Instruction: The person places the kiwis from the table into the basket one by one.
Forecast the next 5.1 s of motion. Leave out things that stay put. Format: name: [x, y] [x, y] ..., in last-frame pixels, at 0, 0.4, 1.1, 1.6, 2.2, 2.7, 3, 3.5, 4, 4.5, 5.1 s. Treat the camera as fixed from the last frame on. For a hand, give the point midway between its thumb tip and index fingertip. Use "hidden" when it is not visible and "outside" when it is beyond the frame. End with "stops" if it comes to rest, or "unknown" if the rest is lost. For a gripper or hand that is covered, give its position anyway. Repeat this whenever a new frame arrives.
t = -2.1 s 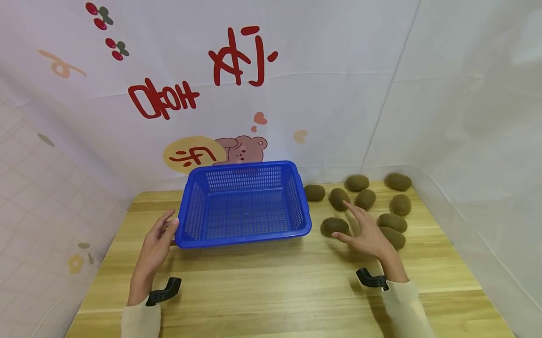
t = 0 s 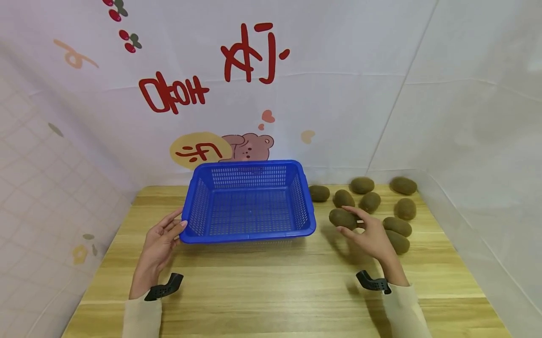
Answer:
brown kiwi: [343, 219] [342, 215] [326, 208] [310, 202] [294, 206] [231, 207] stops
right hand: [342, 218] [343, 215] [326, 207] [307, 201] [289, 205] [295, 205] [304, 204] [321, 196] [333, 195] [339, 197] [342, 199]

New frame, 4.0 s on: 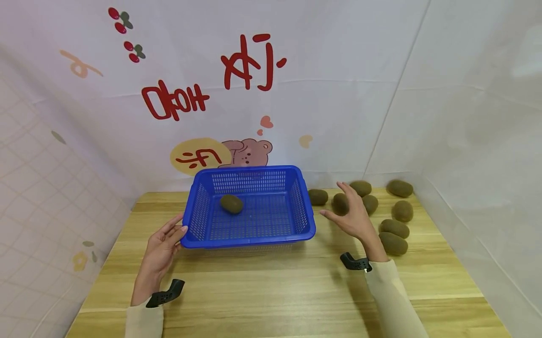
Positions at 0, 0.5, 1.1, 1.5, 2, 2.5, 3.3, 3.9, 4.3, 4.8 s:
brown kiwi: [340, 204] [340, 204] [340, 204] [342, 204] [343, 205] [342, 202] [334, 194] [328, 189] [319, 190] [307, 193]
right hand: [331, 198] [337, 199] [340, 201] [344, 202] [345, 202] [344, 200] [337, 193] [329, 188] [320, 189] [307, 193]

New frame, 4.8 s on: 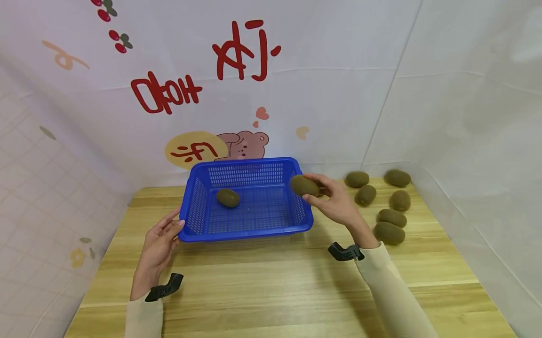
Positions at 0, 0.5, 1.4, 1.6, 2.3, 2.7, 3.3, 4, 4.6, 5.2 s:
brown kiwi: [304, 187] [293, 194] [260, 214] stops
right hand: [305, 186] [292, 195] [301, 186] [304, 184] [320, 180] [322, 181] [317, 186] [316, 189] [318, 185] [324, 181]

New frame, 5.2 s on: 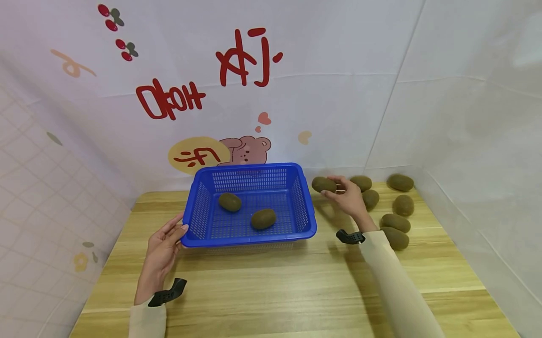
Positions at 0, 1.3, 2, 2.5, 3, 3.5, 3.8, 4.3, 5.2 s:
brown kiwi: [324, 185] [307, 182] [298, 188] [287, 221] stops
right hand: [327, 185] [309, 182] [298, 189] [296, 191] [299, 190] [315, 189] [328, 191] [348, 194] [383, 212]

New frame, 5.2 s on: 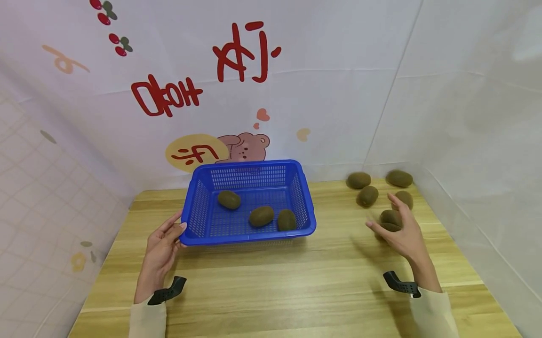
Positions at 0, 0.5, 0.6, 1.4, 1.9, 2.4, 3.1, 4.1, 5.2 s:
brown kiwi: [384, 234] [391, 234] [391, 233] [393, 233] [391, 232] [386, 228] [367, 217] [342, 205] [321, 188]
right hand: [383, 209] [390, 222] [390, 224] [394, 231] [392, 231] [388, 226] [366, 215] [342, 201] [317, 182]

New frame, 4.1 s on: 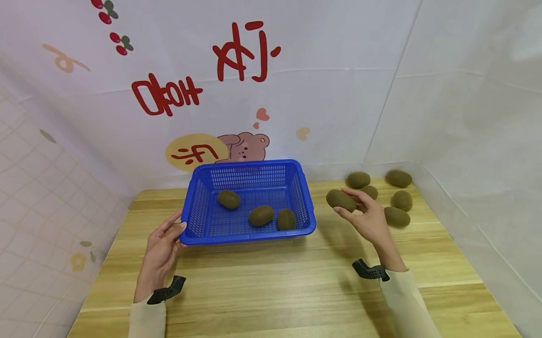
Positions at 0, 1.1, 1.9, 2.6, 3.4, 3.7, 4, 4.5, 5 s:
brown kiwi: [341, 201] [318, 183] [297, 179] [257, 199] stops
right hand: [341, 200] [316, 181] [294, 179] [291, 181] [307, 181] [317, 181] [330, 183] [350, 188] [374, 191]

